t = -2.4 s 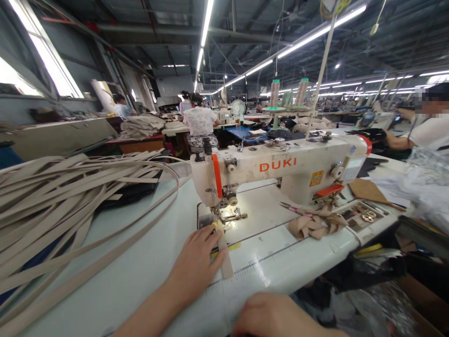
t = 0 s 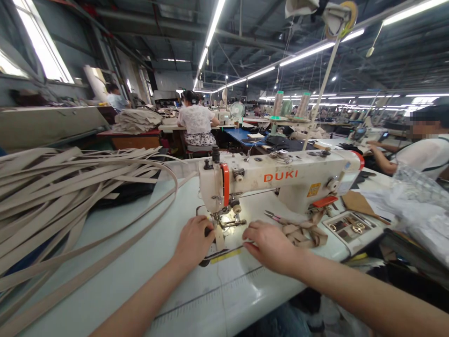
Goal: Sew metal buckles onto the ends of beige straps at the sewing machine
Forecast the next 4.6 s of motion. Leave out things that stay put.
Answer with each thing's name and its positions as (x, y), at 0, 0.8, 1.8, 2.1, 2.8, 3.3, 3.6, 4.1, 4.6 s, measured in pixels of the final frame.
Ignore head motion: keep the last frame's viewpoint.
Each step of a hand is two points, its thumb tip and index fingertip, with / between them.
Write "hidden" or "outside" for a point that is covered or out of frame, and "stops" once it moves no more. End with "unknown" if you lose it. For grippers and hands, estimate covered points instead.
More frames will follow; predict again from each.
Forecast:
left hand: (211, 231)/(213, 235) (207, 237)/(211, 237) (204, 238)/(214, 230) (212, 235)/(218, 240) (210, 228)/(212, 234) (210, 227)/(209, 236) (209, 226)/(207, 234) (202, 245)/(203, 251) (216, 235)/(218, 241)
right hand: (247, 242)/(248, 243) (218, 252)/(222, 247) (222, 236)/(220, 240) (220, 234)/(217, 239) (224, 236)/(221, 241) (222, 238)/(221, 242) (224, 238)/(220, 241) (228, 231)/(227, 232) (229, 234)/(227, 237)

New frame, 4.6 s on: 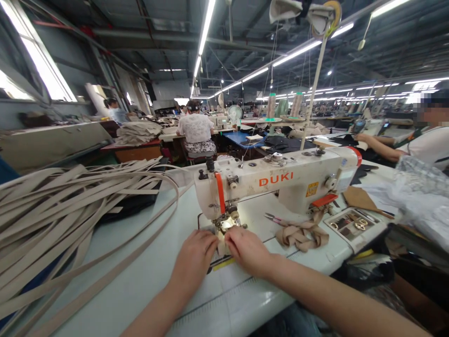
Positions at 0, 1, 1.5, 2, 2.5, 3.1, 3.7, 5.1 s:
beige strap: (221, 245) (222, 246) (222, 246) (222, 246) (222, 246) (224, 242) (228, 235) (227, 244)
pink-handled thread snips: (275, 219) (233, 235) (230, 236) (231, 238) (233, 246) (232, 234) (242, 229) (235, 239)
tangled tan fabric tape: (302, 235) (280, 236) (279, 243) stops
left hand: (217, 241)/(220, 247) (209, 242)/(211, 248) stops
right hand: (230, 239)/(228, 243) (234, 243)/(238, 240) (229, 242)/(236, 239) (228, 242)/(234, 241) (233, 254)/(236, 243) (233, 238)/(231, 238) (239, 230)/(241, 237) (236, 232)/(235, 248)

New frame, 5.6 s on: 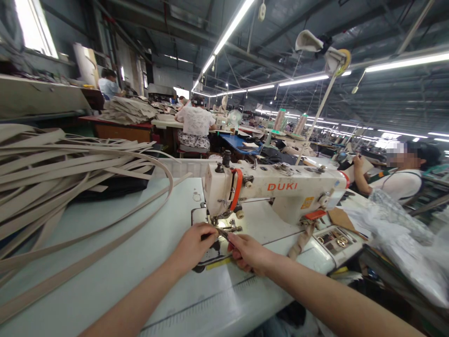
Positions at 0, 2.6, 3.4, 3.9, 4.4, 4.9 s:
beige strap: (222, 244) (216, 241) (219, 242) (219, 241) (219, 240) (218, 235)
pink-handled thread snips: (227, 239) (273, 217) stops
right hand: (231, 232)/(231, 248) (256, 240)/(249, 239) (225, 252)/(223, 256) (226, 255)/(224, 259) (224, 251)/(224, 255) (223, 245)/(220, 246)

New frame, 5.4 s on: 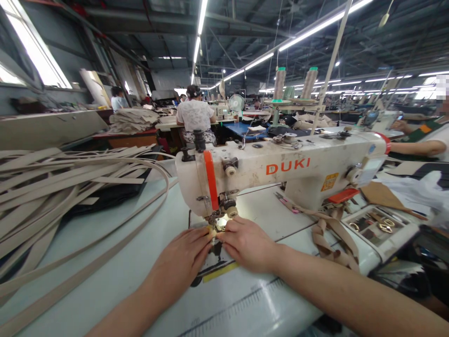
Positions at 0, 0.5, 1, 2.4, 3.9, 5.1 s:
left hand: (210, 245)/(215, 238) (209, 238)/(215, 235) (209, 236)/(215, 234) (211, 239)/(215, 232) (199, 241)/(198, 241) (205, 240)/(215, 236)
right hand: (222, 246)/(220, 244) (222, 244)/(223, 244) (223, 244)/(222, 245) (227, 236)/(223, 237) (225, 238)/(222, 240) (221, 243)/(218, 240)

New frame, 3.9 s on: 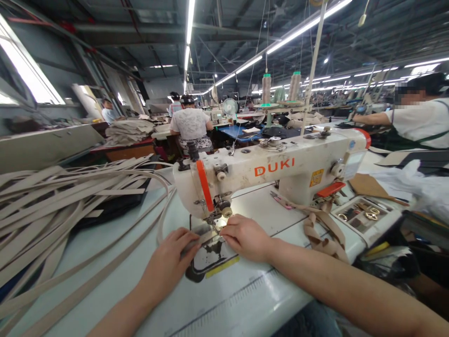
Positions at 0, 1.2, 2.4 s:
left hand: (200, 242)/(200, 243) (206, 240)/(215, 237) (205, 236)/(214, 236)

